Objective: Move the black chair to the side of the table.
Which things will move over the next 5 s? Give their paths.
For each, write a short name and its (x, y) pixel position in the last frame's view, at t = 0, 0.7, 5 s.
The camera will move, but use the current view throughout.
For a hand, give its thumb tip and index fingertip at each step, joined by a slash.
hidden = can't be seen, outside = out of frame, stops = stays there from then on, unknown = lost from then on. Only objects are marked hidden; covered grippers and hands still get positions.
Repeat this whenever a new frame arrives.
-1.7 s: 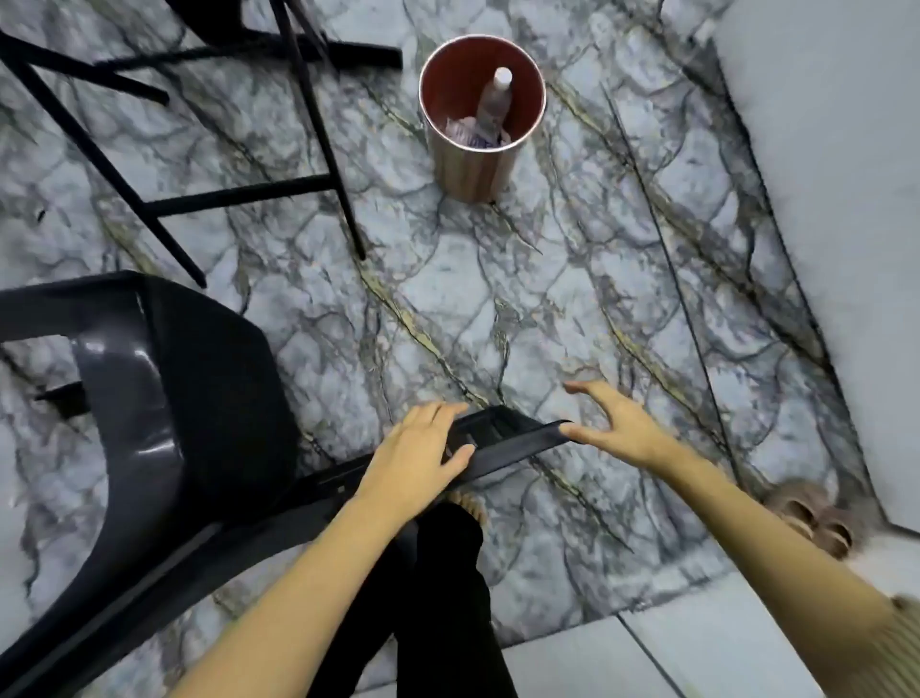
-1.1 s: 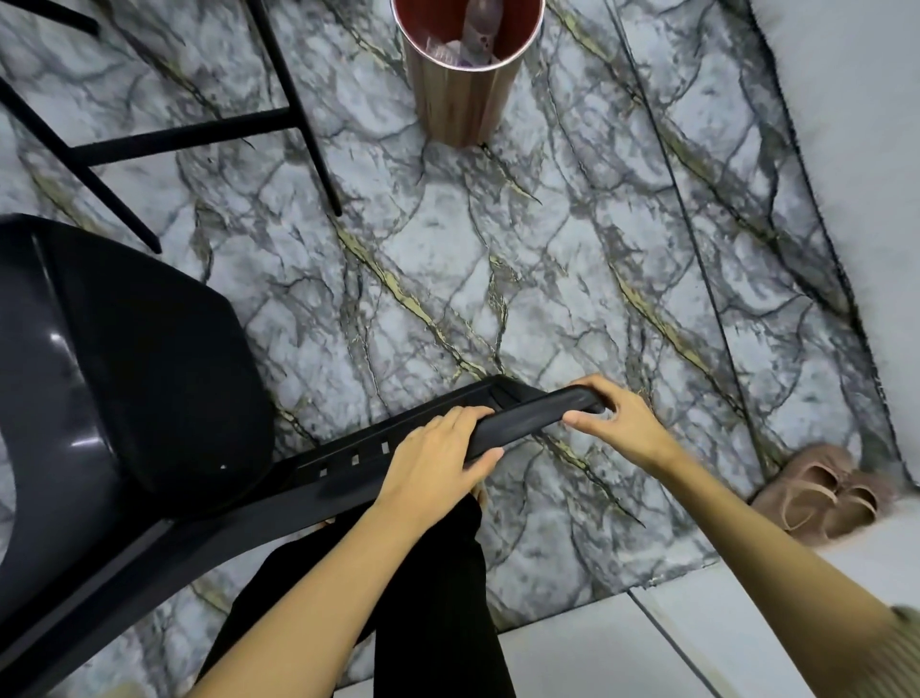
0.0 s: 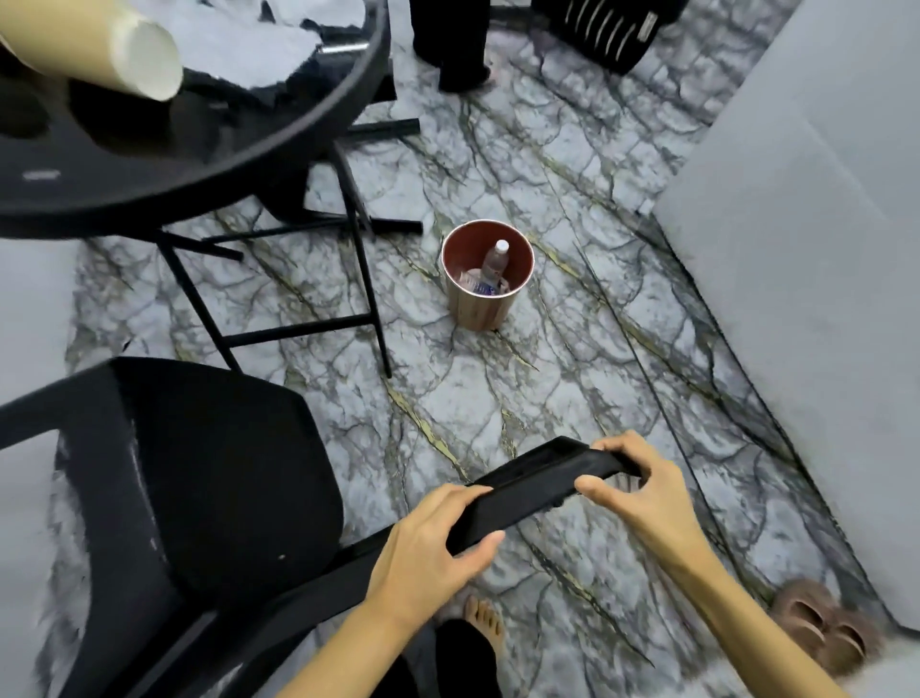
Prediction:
black plastic chair: (230, 496) outside hidden
left hand: (508, 532)/(496, 488) outside/(277, 555) unknown

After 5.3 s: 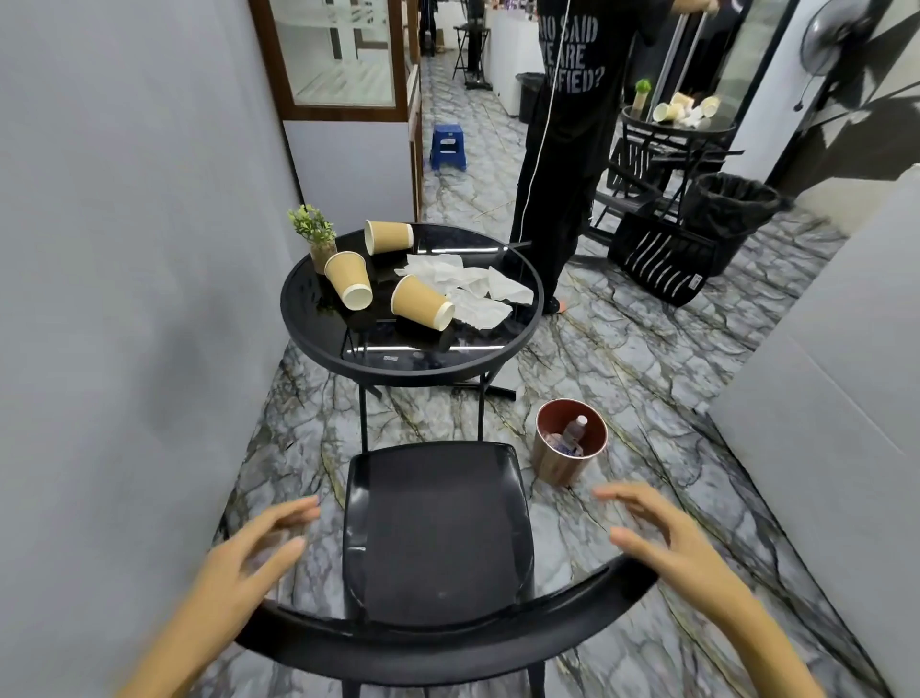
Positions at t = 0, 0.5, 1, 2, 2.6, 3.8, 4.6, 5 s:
left hand: (311, 550)/(324, 504) (496, 314)/(485, 268) (653, 285)/(631, 250) (665, 254)/(645, 242) (623, 201)/(603, 196) (506, 162)/(491, 163) (455, 159)/(439, 162) (425, 164)/(409, 168)
right hand: (606, 538)/(588, 500) (624, 347)/(641, 299) (728, 298)/(741, 263) (714, 248)/(714, 235) (652, 200)/(648, 191) (520, 161)/(512, 158) (466, 151)/(455, 148) (426, 157)/(411, 157)

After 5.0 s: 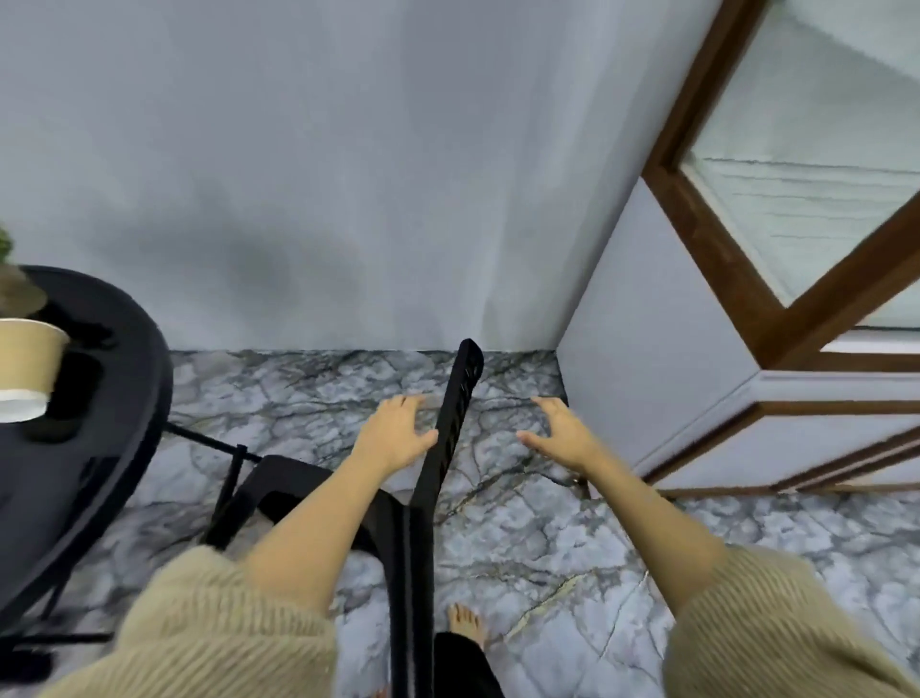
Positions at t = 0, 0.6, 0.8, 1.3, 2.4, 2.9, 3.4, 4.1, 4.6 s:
black plastic chair: (377, 521) (377, 521) (377, 521) (377, 521) (347, 520) (349, 515) (343, 501) (315, 495) (284, 555)
left hand: (435, 427)/(423, 393) (407, 408)/(382, 381) (403, 410)/(378, 385) (404, 421)/(381, 396) (456, 359)/(441, 356) (457, 349)/(447, 349) (467, 342)/(458, 336) (471, 337)/(457, 320) (446, 448)/(441, 424)
right hand: (514, 432)/(532, 395) (462, 387)/(465, 355) (457, 384)/(457, 351) (448, 378)/(450, 347) (462, 340)/(454, 333) (458, 339)/(458, 342) (470, 318)/(468, 323) (477, 296)/(472, 291) (479, 422)/(443, 429)

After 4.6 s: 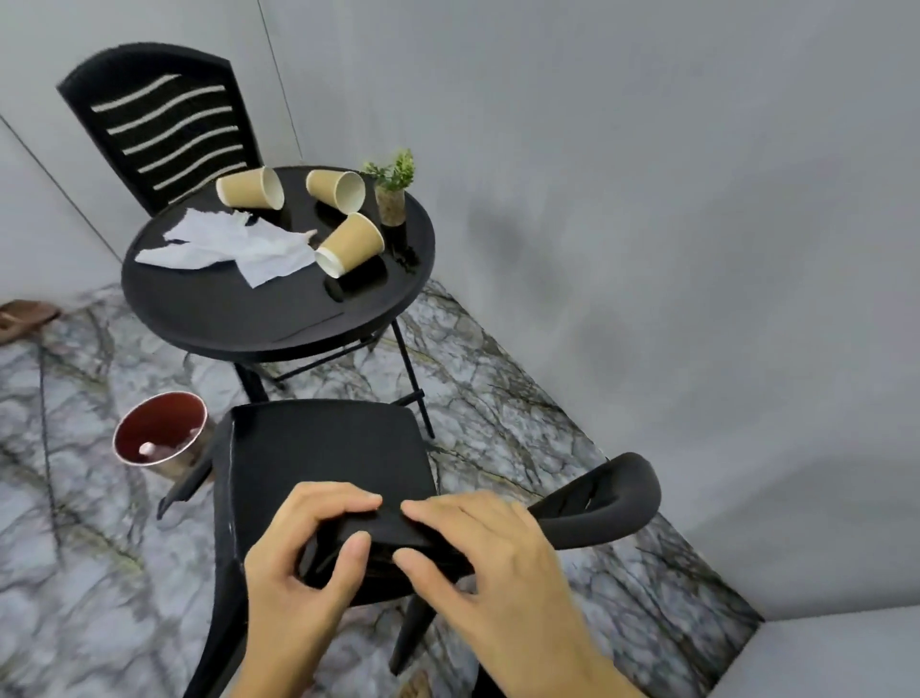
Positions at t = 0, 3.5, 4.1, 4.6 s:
black plastic chair: (331, 475) (401, 478) (168, 290) (168, 290)
left hand: (369, 524)/(385, 502) (252, 611)/(282, 597) (271, 495)/(272, 479) (244, 545)/(212, 531)
right hand: (399, 539)/(397, 511) (598, 423)/(567, 421) (417, 378)/(410, 378) (331, 463)/(332, 427)

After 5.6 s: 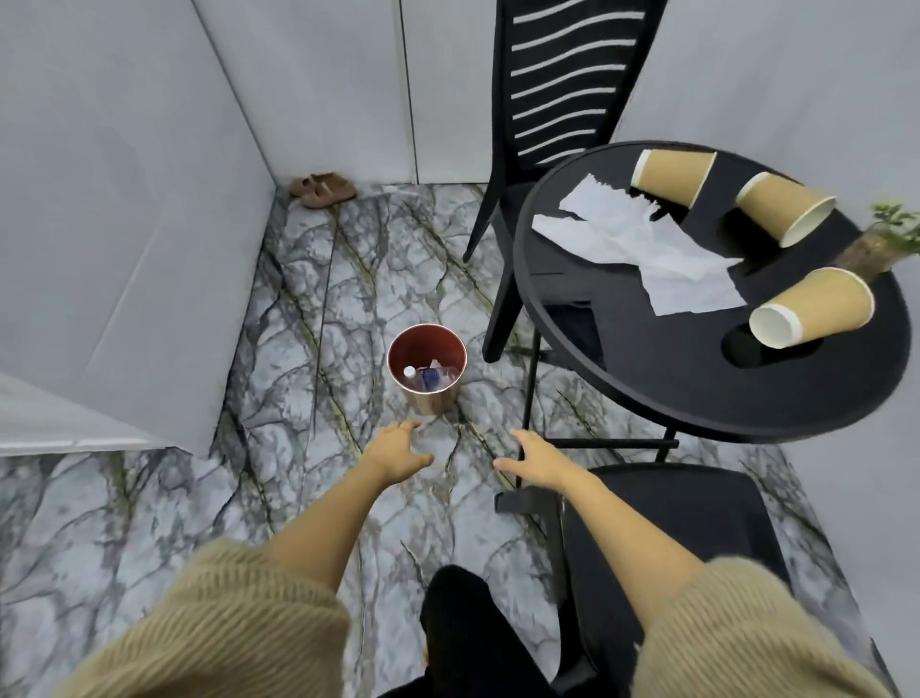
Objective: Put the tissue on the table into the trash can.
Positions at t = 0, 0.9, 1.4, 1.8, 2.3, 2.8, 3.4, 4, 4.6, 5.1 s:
white tissues: (640, 245) (640, 245) (640, 245) (640, 245) (640, 245) (618, 233) (575, 167) (465, 147) (437, 187) (432, 263)
left hand: (431, 456)/(413, 420) (510, 179)/(517, 157) (583, 191)/(610, 177) (596, 214)/(625, 203) (602, 230)/(626, 220) (602, 224)/(608, 229) (549, 163)/(556, 168) (442, 148)/(449, 149) (413, 196)/(421, 196) (416, 276)/(421, 275)
right hand: (493, 459)/(507, 428) (522, 178)/(545, 166) (604, 206)/(645, 206) (635, 243)/(676, 251) (639, 258)/(679, 264) (639, 259)/(638, 256) (593, 194)/(588, 187) (484, 174)/(483, 166) (452, 219)/(448, 208) (435, 288)/(434, 279)

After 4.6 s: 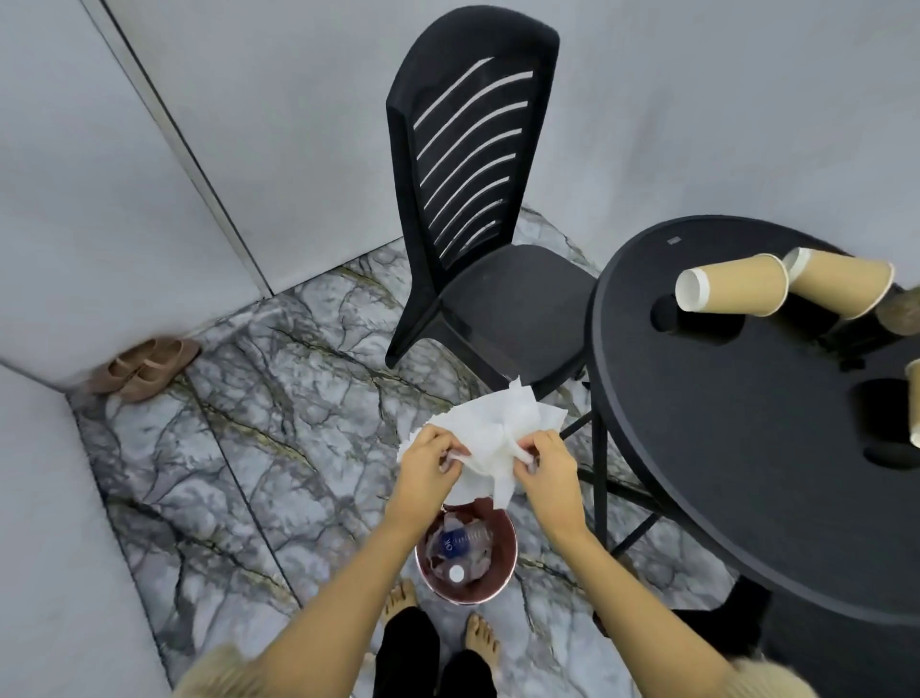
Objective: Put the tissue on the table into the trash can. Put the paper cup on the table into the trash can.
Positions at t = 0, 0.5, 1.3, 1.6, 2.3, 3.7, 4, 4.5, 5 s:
white tissues: (486, 436) (476, 490) (471, 539) (470, 538) (478, 534) (494, 549) (494, 549) hidden hidden
left hand: (450, 459)/(463, 453) (457, 512)/(463, 508) (460, 554)/(463, 533) (458, 553)/(453, 530) (463, 548)/(466, 524) (564, 364)/(574, 327) (684, 344)/(703, 305) (759, 315)/(770, 286) (760, 291)/(771, 258)
right hand: (520, 461)/(516, 456) (492, 515)/(491, 510) (491, 545)/(487, 526) (489, 551)/(484, 530) (486, 555)/(485, 535) (606, 383)/(619, 347) (735, 380)/(757, 348) (891, 376)/(911, 351) outside

